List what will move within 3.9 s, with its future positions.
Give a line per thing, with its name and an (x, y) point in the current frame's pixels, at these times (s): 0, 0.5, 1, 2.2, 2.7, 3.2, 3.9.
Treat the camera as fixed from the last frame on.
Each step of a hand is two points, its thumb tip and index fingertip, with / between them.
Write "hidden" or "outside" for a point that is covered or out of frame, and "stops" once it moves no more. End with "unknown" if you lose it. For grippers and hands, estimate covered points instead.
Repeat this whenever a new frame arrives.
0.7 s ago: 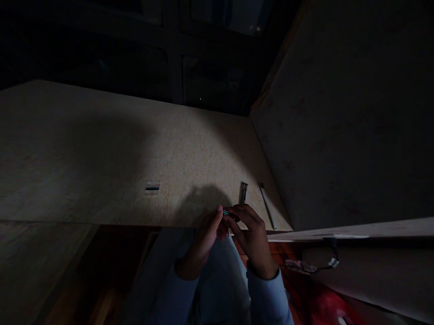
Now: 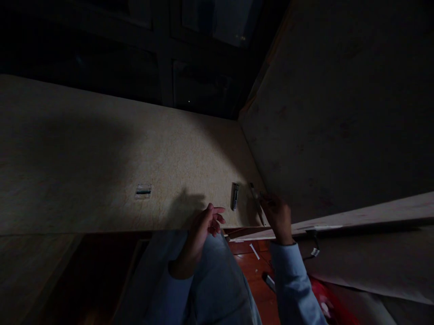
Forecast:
black razor cartridge with blue strip: (143, 192) (143, 192) (143, 192) (143, 192) (150, 195) (185, 198) hidden
clear plastic cartridge case: (143, 192) (143, 192) (143, 192) (143, 192) (150, 195) (184, 198) (197, 200)
left hand: (213, 203)/(224, 211) (208, 203)/(214, 207) (201, 204)/(205, 204) (152, 200)/(137, 192) (155, 201)/(146, 188) (187, 205)/(182, 192) (199, 215)/(198, 205)
right hand: (260, 199)/(259, 197) (258, 200)/(259, 200) (258, 201)/(256, 200) (196, 211)/(194, 212) (196, 210)/(194, 211) (198, 207)/(196, 202) (201, 207)/(197, 206)

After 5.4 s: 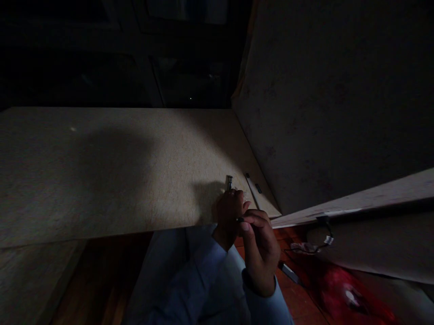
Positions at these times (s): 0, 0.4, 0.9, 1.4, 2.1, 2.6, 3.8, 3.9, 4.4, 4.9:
metal razor handle: (229, 184) (229, 184) (229, 184) (220, 185) (162, 204) (154, 207) (172, 221) stops
black razor cartridge with blue strip: (241, 219) (244, 219) (243, 212) (243, 199) (179, 200) (169, 212) (181, 210) (181, 210) (182, 213) (182, 216)
left hand: (247, 203)/(243, 198) (250, 205)/(248, 197) (249, 197)/(245, 186) (221, 188)/(224, 184) (173, 199)/(180, 198) (163, 205)/(165, 218) (168, 207)/(178, 230) (169, 208)/(178, 230) (167, 216)/(172, 234) (166, 219)/(169, 240)
right hand: (244, 226)/(241, 223) (248, 227)/(245, 223) (247, 216)/(243, 213) (248, 201)/(243, 203) (180, 200)/(180, 202) (169, 227)/(166, 203) (178, 223)/(179, 202) (178, 223)/(179, 200) (179, 229)/(178, 204) (179, 231)/(178, 207)

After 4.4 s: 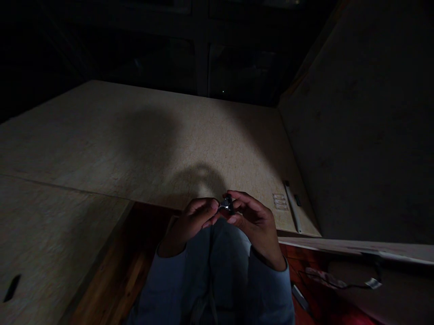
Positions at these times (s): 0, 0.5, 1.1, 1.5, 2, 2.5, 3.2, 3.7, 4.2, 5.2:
metal razor handle: (219, 207) (219, 210) (224, 210) (224, 212) (223, 209) (224, 213) (226, 211) (228, 202) (218, 192) (263, 193)
black razor cartridge with blue strip: (230, 203) (231, 206) (232, 208) (232, 210) (231, 206) (233, 210) (234, 211) (230, 201) (219, 186) (259, 182)
left hand: (218, 202)/(214, 220) (219, 205)/(212, 225) (224, 207)/(213, 225) (224, 210)/(213, 226) (221, 204)/(211, 221) (224, 210)/(210, 226) (222, 207)/(212, 224) (221, 200)/(220, 208) (217, 197)/(217, 201) (261, 195)/(259, 192)
right hand: (226, 217)/(230, 194) (229, 220)/(228, 197) (227, 220)/(230, 200) (228, 219)/(227, 201) (227, 217)/(227, 198) (228, 222)/(230, 202) (230, 223)/(232, 203) (286, 203)/(287, 200) (296, 217)/(294, 209) (297, 210)/(295, 203)

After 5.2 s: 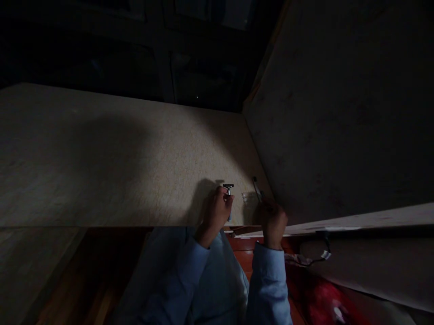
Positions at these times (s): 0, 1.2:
metal razor handle: (229, 196) (237, 194)
left hand: (231, 197)/(229, 195) (240, 195)/(238, 189)
right hand: (264, 205)/(262, 199) (250, 210)/(245, 209)

